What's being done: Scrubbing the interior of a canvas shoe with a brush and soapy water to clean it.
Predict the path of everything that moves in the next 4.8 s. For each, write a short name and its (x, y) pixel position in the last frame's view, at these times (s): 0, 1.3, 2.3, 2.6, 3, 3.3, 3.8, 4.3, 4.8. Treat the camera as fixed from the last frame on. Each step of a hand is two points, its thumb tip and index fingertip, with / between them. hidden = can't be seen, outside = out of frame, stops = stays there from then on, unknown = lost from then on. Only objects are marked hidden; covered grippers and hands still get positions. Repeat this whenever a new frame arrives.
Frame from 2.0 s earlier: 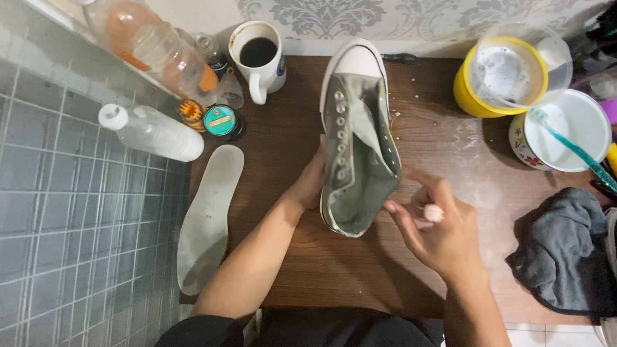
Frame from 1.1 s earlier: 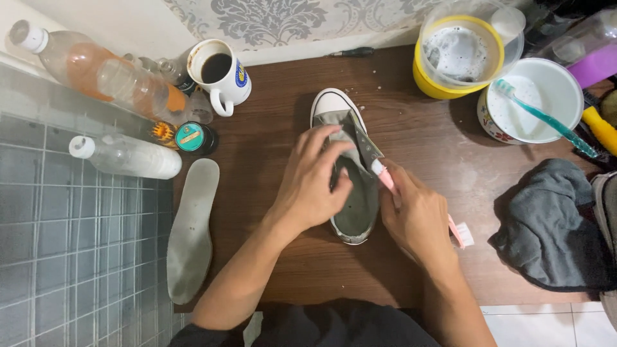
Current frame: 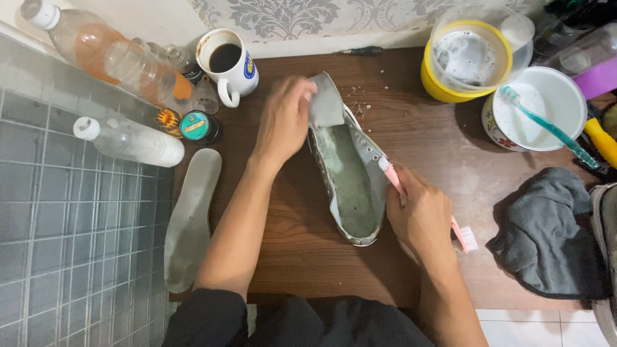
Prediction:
olive canvas sneaker: (347, 164) (349, 172) (321, 157) (325, 156) (328, 156) (317, 152) stops
pink double-ended brush: (425, 202) (426, 202) (382, 211) (364, 217) (359, 217) (396, 205) (566, 109) (531, 82) (547, 77)
left hand: (306, 98)/(314, 94) (338, 162)/(315, 97) (327, 125)/(349, 83) (333, 125)/(357, 94) (324, 148)/(356, 93) (314, 135)/(339, 94) (313, 130)/(325, 94) (312, 129)/(325, 92) (307, 129)/(315, 88)
right hand: (395, 187)/(389, 178) (392, 189)/(392, 171) (334, 213)/(330, 175) (301, 242)/(316, 181) (306, 225)/(304, 178) (388, 203)/(382, 207) outside (561, 85)/(539, 83) (589, 81)/(565, 76)

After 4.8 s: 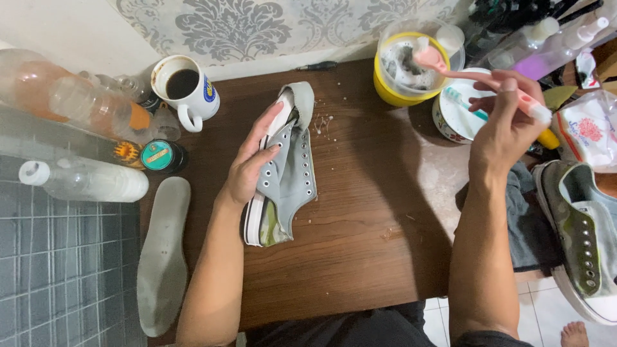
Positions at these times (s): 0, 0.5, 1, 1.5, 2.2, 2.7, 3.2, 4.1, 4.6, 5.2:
olive canvas sneaker: (283, 168) (276, 166) (268, 164) (270, 158) (271, 156) (270, 159) (267, 159) (268, 161) stops
pink double-ended brush: (480, 79) (491, 72) (309, 134) (321, 116) (304, 139) (322, 112) (293, 152) (295, 145) (332, 107) (315, 124)
left hand: (276, 147)/(279, 106) (268, 145)/(271, 106) (264, 143)/(269, 108) (262, 141)/(268, 111) (267, 143)/(271, 111) (263, 143)/(269, 115) (263, 144)/(271, 113) (266, 146)/(275, 118) (267, 145)/(276, 118) (264, 145)/(269, 117)
right hand: (513, 80)/(494, 77) (544, 90)/(534, 74) (317, 87)/(323, 114) (355, 64)/(345, 91) (322, 108)/(313, 125) (351, 65)/(341, 91) (300, 112)/(297, 134) (296, 109)/(302, 136) (368, 56)/(354, 68) (337, 82)/(328, 108)

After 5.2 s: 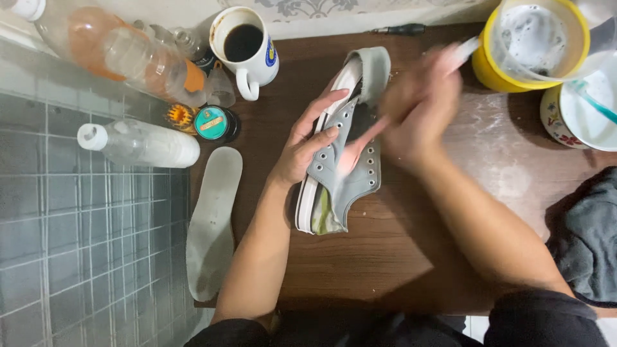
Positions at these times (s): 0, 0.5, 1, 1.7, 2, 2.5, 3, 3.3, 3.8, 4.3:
pink double-ended brush: (402, 108) (392, 126) (431, 95) (421, 110) (421, 99) (382, 130) (412, 103) (420, 98) (382, 138) (410, 109)
left hand: (336, 128)/(344, 93) (350, 132)/(368, 98) (351, 134)/(365, 97) (346, 133)/(360, 102) (339, 132)/(350, 98) (336, 131)/(344, 96) (340, 130)/(353, 99) (340, 132)/(351, 100) (339, 134)/(349, 98) (345, 135)/(358, 104)
right hand: (448, 57)/(423, 89) (428, 70)/(411, 106) (515, 24)/(478, 54) (489, 59)/(453, 90) (488, 45)/(456, 71) (414, 86)/(389, 108) (467, 51)/(433, 83) (496, 38)/(461, 66) (411, 92)/(395, 114) (462, 55)/(439, 82)

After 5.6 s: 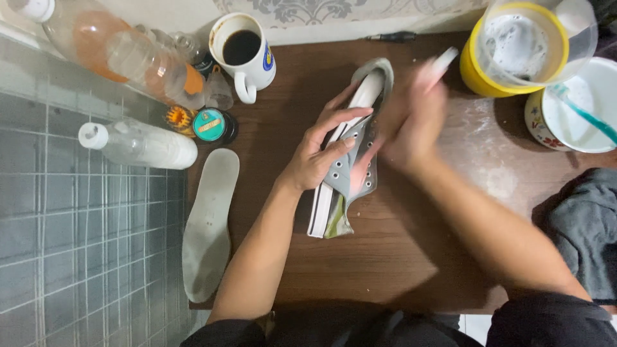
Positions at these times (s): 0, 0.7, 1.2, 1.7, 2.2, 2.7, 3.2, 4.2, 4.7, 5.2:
pink double-ended brush: (397, 122) (385, 134) (472, 119) (533, 98) (615, 68) (608, 80) (402, 133) (414, 126) (402, 140) (388, 141)
left hand: (352, 139)/(367, 112) (345, 136)/(358, 108) (343, 137)/(356, 104) (340, 135)/(334, 76) (338, 135)/(343, 88) (339, 136)/(346, 89) (357, 151)/(364, 97) (351, 143)/(354, 93) stops
right hand: (419, 77)/(412, 101) (417, 88)/(401, 109) (570, 173)/(525, 153) unknown

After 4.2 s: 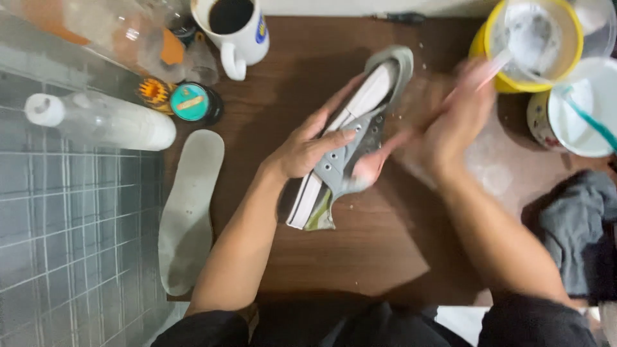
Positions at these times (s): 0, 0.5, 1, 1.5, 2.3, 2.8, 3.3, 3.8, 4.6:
pink double-ended brush: (426, 121) (410, 135) (396, 135) (426, 119) (423, 125) (388, 151) (415, 123) (420, 110) (393, 150)
left hand: (356, 136)/(362, 79) (357, 134)/(366, 78) (353, 133)/(361, 79) (354, 133)/(363, 78) (353, 131)/(361, 77) (345, 130)/(352, 77) (344, 124)/(354, 76) (343, 125)/(351, 76) (349, 130)/(358, 76)
right hand: (472, 75)/(450, 89) (451, 72)/(438, 92) (456, 71)/(428, 100) (480, 81)/(453, 96) (475, 89)/(450, 108) (445, 101)/(421, 115) (475, 88)/(442, 103) (470, 83)/(448, 84) (445, 108)/(420, 113)

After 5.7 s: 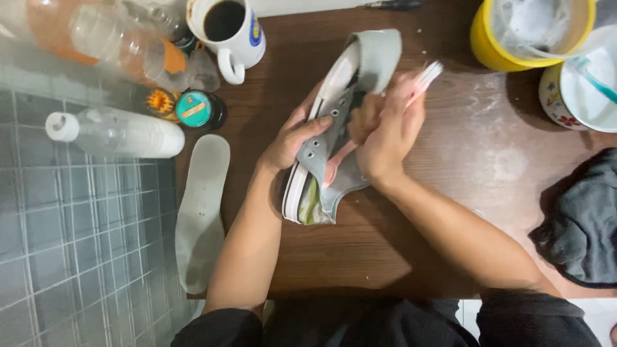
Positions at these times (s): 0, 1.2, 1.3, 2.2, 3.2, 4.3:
pink double-ended brush: (376, 128) (374, 134) (401, 111) (421, 99) (408, 107) (427, 92)
left hand: (331, 117)/(342, 74) (341, 125)/(344, 70) stops
right hand: (422, 68)/(407, 92) (424, 85)/(403, 96) (446, 71)/(419, 75) (475, 53)/(449, 68) (463, 48)/(437, 64) (490, 46)/(455, 69)

